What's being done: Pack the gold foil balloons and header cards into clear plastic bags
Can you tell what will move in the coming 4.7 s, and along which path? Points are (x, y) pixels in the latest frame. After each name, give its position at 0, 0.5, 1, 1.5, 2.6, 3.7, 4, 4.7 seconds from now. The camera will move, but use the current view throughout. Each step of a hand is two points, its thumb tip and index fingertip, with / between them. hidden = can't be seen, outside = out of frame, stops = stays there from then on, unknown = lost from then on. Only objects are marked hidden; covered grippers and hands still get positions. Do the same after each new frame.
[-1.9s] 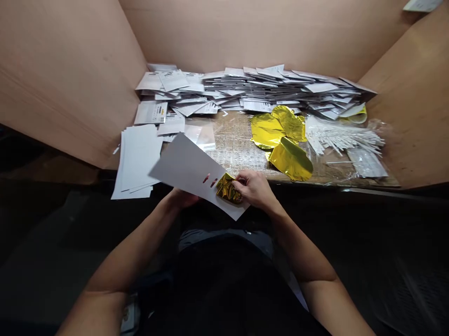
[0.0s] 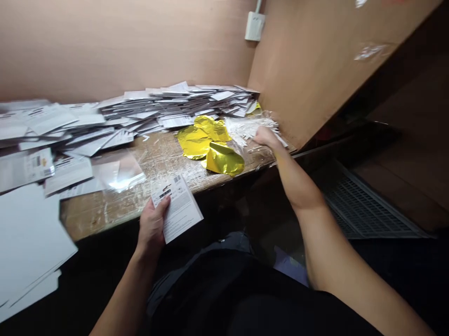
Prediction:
white header card: (177, 207) (187, 213) (188, 200) (202, 192) (201, 230) (185, 223) (189, 214) (183, 193)
clear plastic bag: (121, 172) (121, 172) (121, 172) (147, 182) (185, 215) (184, 220) (189, 213) (185, 189)
left hand: (174, 196)/(170, 191) (181, 201)/(178, 198) (177, 184)/(176, 184) (176, 194)/(181, 188) (179, 212)/(186, 211) (158, 206)/(164, 203) (184, 214)/(190, 208) (168, 199)/(153, 190)
right hand: (255, 142)/(256, 144) (191, 205)/(208, 206) (193, 197)/(192, 197) (210, 189)/(208, 188) (204, 216)/(206, 220) (198, 232)/(209, 239) (194, 228)/(208, 240) (191, 220)/(197, 218)

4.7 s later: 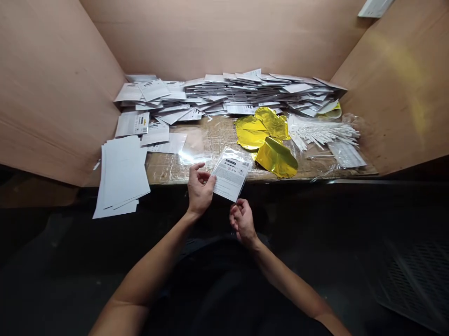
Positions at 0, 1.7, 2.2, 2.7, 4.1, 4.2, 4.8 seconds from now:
white header card: (230, 175) (225, 155) (227, 163) (229, 170) hidden hidden hidden
clear plastic bag: (231, 173) (222, 157) (224, 164) (226, 171) hidden hidden hidden
gold foil balloon: (267, 140) (267, 140) (267, 140) (267, 140) (262, 104) (259, 106) (231, 117)
right hand: (231, 203)/(234, 203) (230, 177)/(224, 179) (249, 185)/(248, 177) (238, 177)/(244, 174) (265, 78)/(262, 80) (260, 78)/(256, 79) (256, 87)/(257, 94)

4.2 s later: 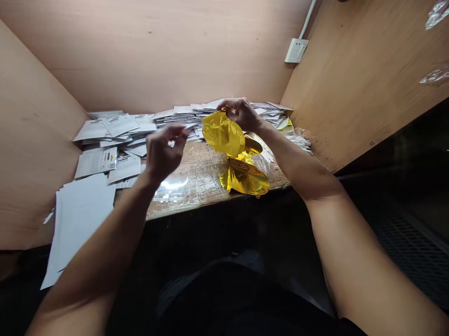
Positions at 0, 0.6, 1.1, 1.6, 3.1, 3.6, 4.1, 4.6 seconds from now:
gold foil balloon: (224, 134) (199, 147) (199, 143) (205, 138) (189, 189) (196, 227) (200, 232) (204, 249)
left hand: (188, 137)/(188, 129) (201, 135)/(202, 127) (196, 119)/(195, 115) (182, 101)/(179, 96) (188, 198)/(186, 204) (189, 229)/(192, 225) (199, 237)/(190, 217) (193, 243)/(196, 244)
right hand: (219, 113)/(217, 113) (217, 121)/(219, 126) (212, 109)/(218, 113) (213, 105)/(219, 112) (197, 198)/(200, 197) (193, 226)/(198, 218) (197, 234)/(195, 225) (203, 244)/(198, 230)

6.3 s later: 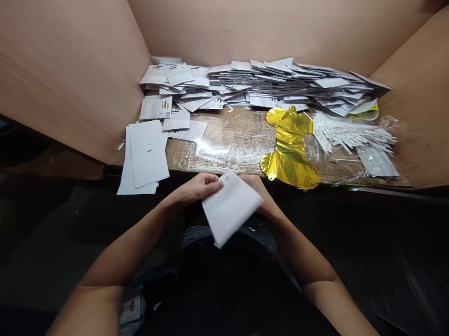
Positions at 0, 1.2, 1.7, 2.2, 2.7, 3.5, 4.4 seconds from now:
white header card: (230, 207) (244, 179) (244, 192) (250, 195) (234, 213) (234, 227) (235, 201)
clear plastic bag: (213, 141) (213, 141) (213, 141) (220, 145) (220, 156) (226, 185) (233, 188)
white plastic straw: hidden (385, 144) (263, 203) hidden hidden hidden (232, 229)
left hand: (224, 183)/(220, 185) (243, 169)/(240, 166) (241, 182)/(240, 176) (217, 148)/(204, 142) (213, 140)/(212, 146) (221, 169)/(219, 174) (229, 188)/(226, 183)
right hand: (230, 190)/(239, 195) (375, 138)/(367, 155) (254, 180)/(265, 189) (261, 190)/(254, 190) (243, 195)/(232, 197) (237, 210)/(232, 215) (245, 193)/(246, 184)

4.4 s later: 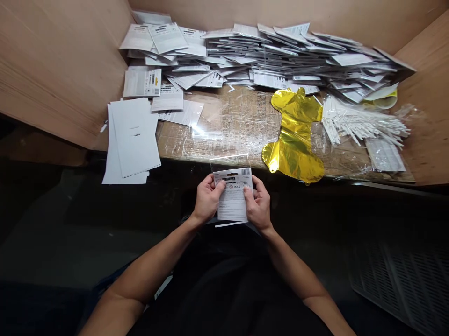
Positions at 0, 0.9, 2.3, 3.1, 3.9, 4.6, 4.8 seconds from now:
white header card: (233, 195) (238, 183) (245, 138) (249, 141) (245, 154) hidden hidden
clear plastic bag: (231, 180) (236, 181) (245, 141) (250, 144) (244, 156) hidden hidden
white plastic straw: (229, 224) (239, 210) hidden hidden hidden hidden hidden
gold foil balloon: (295, 134) (295, 134) (295, 134) (295, 134) (295, 134) (279, 145) (283, 147)
left hand: (227, 181)/(224, 174) (232, 163)/(229, 161) (239, 147)/(243, 146) (237, 148)/(244, 148) (234, 161)/(236, 162) (250, 136)/(246, 140) unknown
right hand: (244, 186)/(245, 176) (246, 195)/(242, 197) (242, 162)/(235, 160) (245, 184)/(250, 193) (254, 166)/(261, 160) (291, 137)/(304, 140) (295, 141)/(297, 148)

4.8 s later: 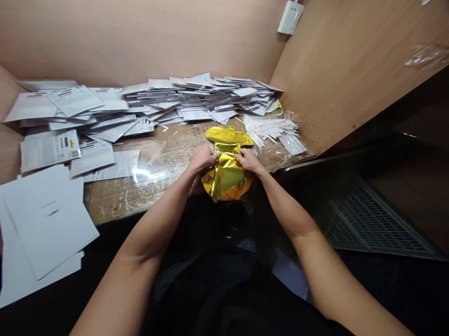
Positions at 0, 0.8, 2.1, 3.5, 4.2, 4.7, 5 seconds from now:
gold foil balloon: (228, 162) (230, 140) (218, 175) (166, 49) (206, 154) (197, 143) (197, 174)
gold foil balloon: hidden hidden (223, 144) (223, 124) (224, 140) (224, 155) (224, 155)
right hand: (234, 155)/(238, 160) (239, 112)/(249, 119) (228, 185)/(228, 190) (223, 131)/(229, 125) (212, 166)/(207, 115) (215, 173)/(210, 166) (217, 202)/(210, 188)

